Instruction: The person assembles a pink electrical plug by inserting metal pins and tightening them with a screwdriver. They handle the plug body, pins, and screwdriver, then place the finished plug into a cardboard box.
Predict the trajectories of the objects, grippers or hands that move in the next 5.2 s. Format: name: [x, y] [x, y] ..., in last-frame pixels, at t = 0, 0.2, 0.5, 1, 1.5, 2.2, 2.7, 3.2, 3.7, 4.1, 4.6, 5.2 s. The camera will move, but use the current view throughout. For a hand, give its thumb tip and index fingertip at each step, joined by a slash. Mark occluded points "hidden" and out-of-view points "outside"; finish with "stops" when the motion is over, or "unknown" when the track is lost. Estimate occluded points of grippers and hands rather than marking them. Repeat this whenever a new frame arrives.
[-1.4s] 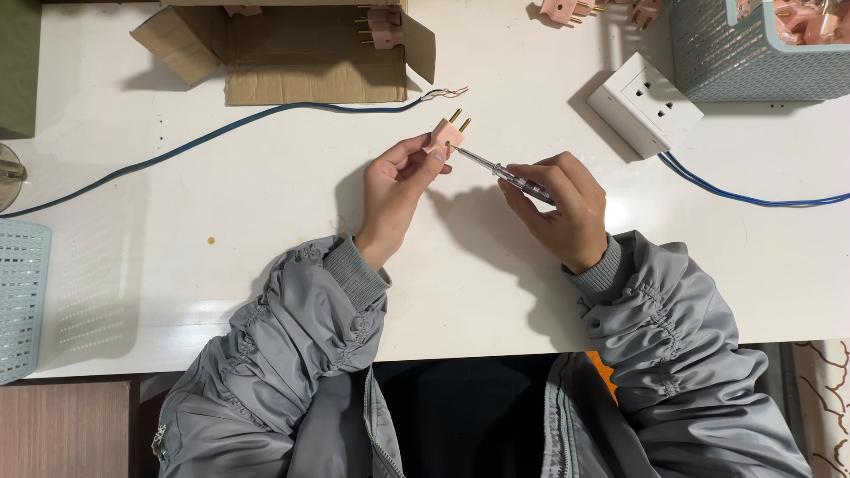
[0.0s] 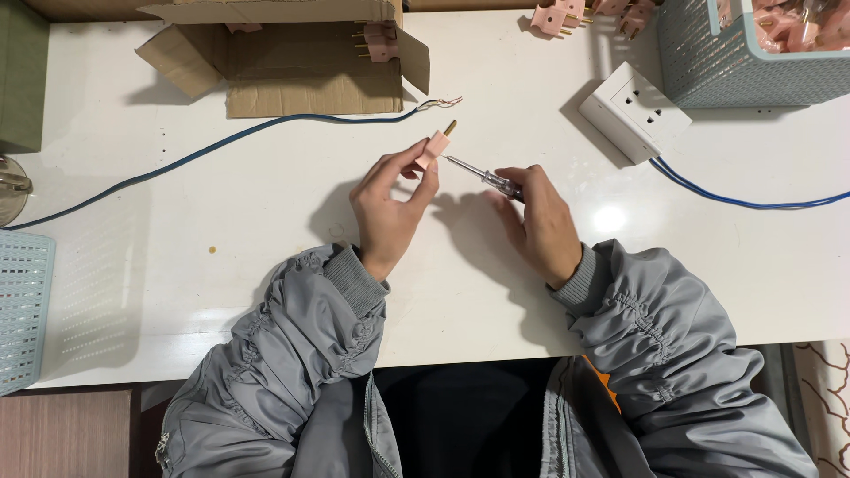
pink two-pin plug: [434, 149] [442, 150] [447, 165] [450, 182] [454, 189] [450, 186] [443, 178] [443, 174] [439, 167] [440, 160] stops
left hand: [429, 164]/[421, 142] [432, 166]/[429, 146] [437, 174]/[439, 171] [437, 183]/[440, 191] [439, 193]/[442, 199] [435, 191]/[436, 197] [433, 182]/[434, 187] [430, 177]/[433, 184] [427, 175]/[429, 180] [430, 174]/[427, 172] [439, 170]/[432, 149] [440, 172]/[430, 161]
right hand: [491, 194]/[502, 173] [495, 192]/[514, 180] [486, 197]/[505, 175] [487, 196]/[501, 176] [497, 189]/[506, 175] [531, 173]/[503, 154] [518, 178]/[504, 160] [515, 180]/[495, 186] [500, 200]/[507, 190] [503, 193]/[494, 187] [497, 197]/[517, 195] [495, 196]/[501, 192]

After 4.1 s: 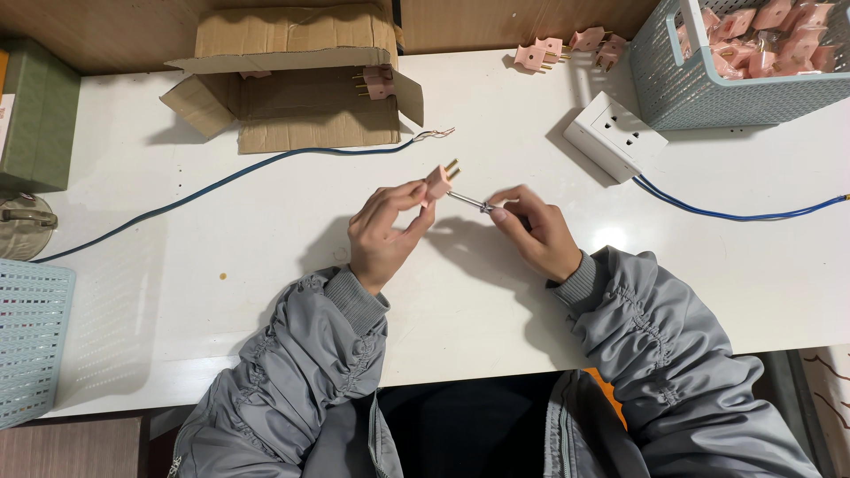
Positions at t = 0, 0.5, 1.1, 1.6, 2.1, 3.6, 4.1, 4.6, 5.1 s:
pink two-pin plug: [437, 183] [437, 176] [436, 181] [437, 181] [430, 170] [475, 198] [447, 177] stops
clear-handled screwdriver: [486, 207] [489, 206] [488, 210] [483, 205] [495, 187] [521, 170] stops
left hand: [428, 196]/[426, 195] [437, 193]/[430, 174] [438, 195]/[429, 185] [436, 196]/[428, 190] [426, 183]/[420, 172] [483, 218]/[479, 202] [462, 191]/[457, 179] [466, 193]/[461, 184] [466, 193]/[461, 189]
right hand: [497, 212]/[489, 207] [492, 217]/[511, 214] [490, 216]/[495, 211] [495, 204]/[481, 219] [516, 182]/[500, 195] [484, 199]/[486, 162] [491, 199]/[480, 180] [490, 203]/[474, 195] [489, 204]/[473, 198]

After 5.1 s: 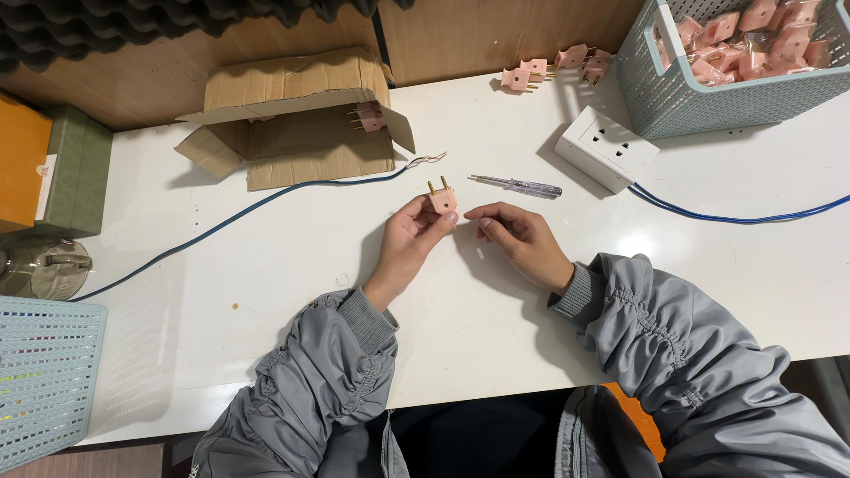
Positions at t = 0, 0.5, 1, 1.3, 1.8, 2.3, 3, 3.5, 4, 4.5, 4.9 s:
pink two-pin plug: [444, 200] [437, 199] [403, 179] [361, 165] [330, 161] [461, 146] [392, 62] [486, 93] [493, 99] [509, 115] [503, 124]
left hand: [457, 212]/[453, 208] [450, 211]/[448, 203] [389, 178]/[406, 178] [345, 169]/[359, 158] [311, 166]/[330, 164] [444, 144]/[459, 148] [369, 70]/[395, 51] [462, 98]/[479, 93] [468, 99]/[496, 85] [488, 110]/[525, 94] [482, 107]/[522, 114]
right hand: [483, 221]/[468, 216] [483, 221]/[468, 216] [483, 223]/[468, 217] [483, 224]/[468, 217] [483, 223]/[468, 216] [477, 226]/[463, 225] [481, 228]/[464, 228] [490, 200]/[503, 163] [493, 150]/[522, 29] [493, 149]/[501, 66] [489, 155]/[493, 75]

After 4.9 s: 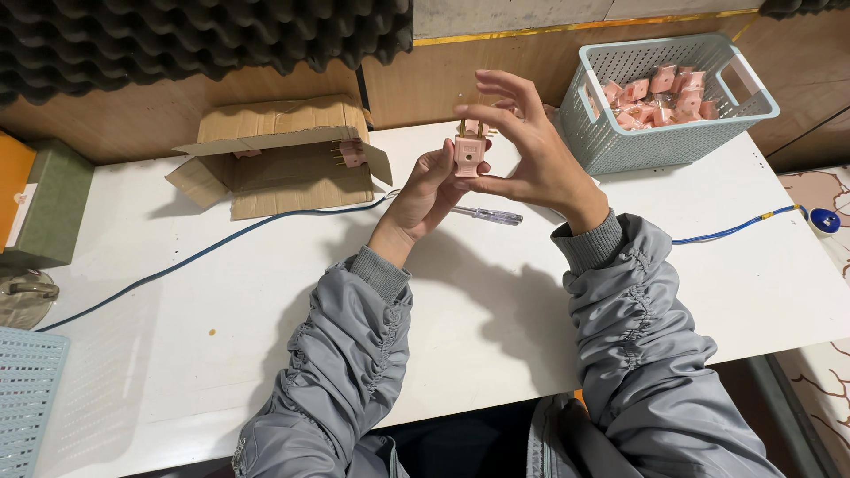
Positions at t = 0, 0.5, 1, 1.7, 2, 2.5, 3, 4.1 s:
pink two-pin plug: [467, 155] [437, 134] [482, 157] [459, 143] [457, 142] [453, 139] stops
left hand: [450, 141]/[483, 148] [415, 126]/[450, 126] [461, 143]/[493, 152] [438, 133]/[468, 148] [435, 132]/[467, 143] [431, 129]/[458, 139] [432, 128]/[459, 137] [425, 125]/[467, 124]
right hand: [457, 178]/[458, 113] [503, 160]/[533, 61] [463, 187]/[465, 106] [504, 180]/[530, 57] [504, 187]/[520, 78] [574, 100]/[519, 182] [560, 97]/[519, 180] [523, 124]/[498, 86]

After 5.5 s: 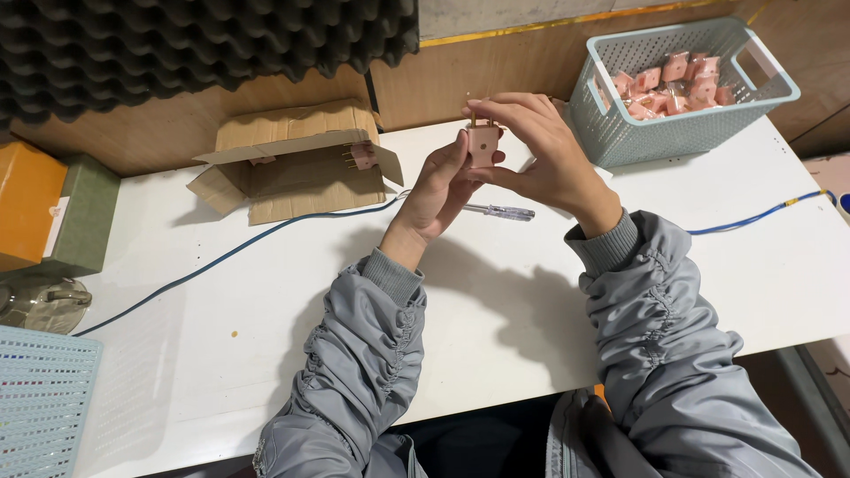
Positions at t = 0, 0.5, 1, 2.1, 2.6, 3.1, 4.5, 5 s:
pink two-pin plug: [482, 145] [519, 121] [512, 126] [458, 159] [450, 152] [457, 156] [457, 174] [434, 163]
left hand: [462, 128]/[491, 151] [459, 222]/[463, 137] [421, 205]/[438, 125] [458, 163]/[468, 172] [450, 156]/[462, 165] [455, 163]/[470, 156] [471, 173]/[483, 177] [453, 171]/[462, 168]
right hand: [466, 176]/[471, 103] [493, 149]/[513, 79] [490, 154]/[505, 86] [529, 130]/[518, 59] [492, 202]/[466, 110] [466, 209]/[470, 102] [449, 198]/[445, 147] [464, 177]/[478, 83]

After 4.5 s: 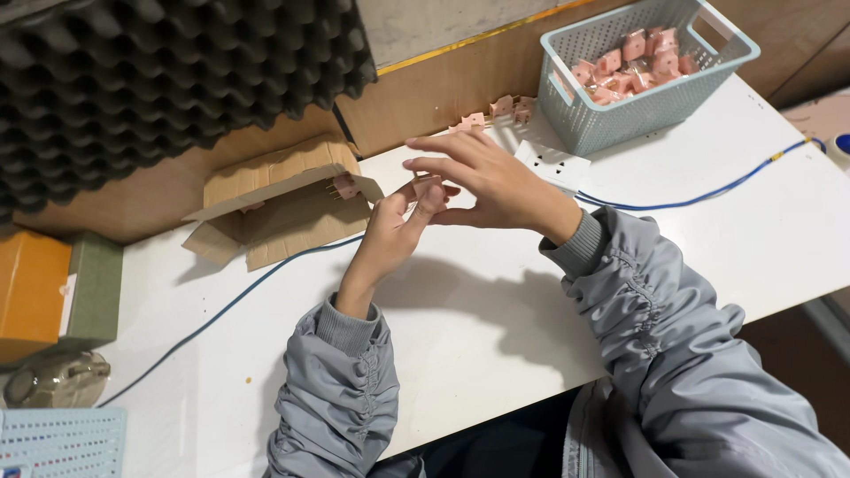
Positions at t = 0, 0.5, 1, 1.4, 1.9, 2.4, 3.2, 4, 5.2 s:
pink two-pin plug: [428, 190] [403, 183] [404, 185] [399, 183] [380, 178] [409, 239] [422, 259] [439, 270] [441, 264]
left hand: [438, 187]/[455, 187] [421, 188]/[432, 183] [426, 192]/[434, 182] [420, 191]/[429, 179] [399, 184]/[410, 175] [424, 243]/[435, 229] [439, 271]/[432, 240] [455, 271]/[454, 275] [453, 283]/[448, 247]
right hand: [426, 213]/[410, 166] [433, 192]/[427, 102] [442, 171]/[447, 85] [461, 152]/[444, 96] [480, 114]/[427, 178] [453, 264]/[437, 338] [441, 290]/[425, 244] [447, 288]/[432, 240] [446, 278]/[433, 234]

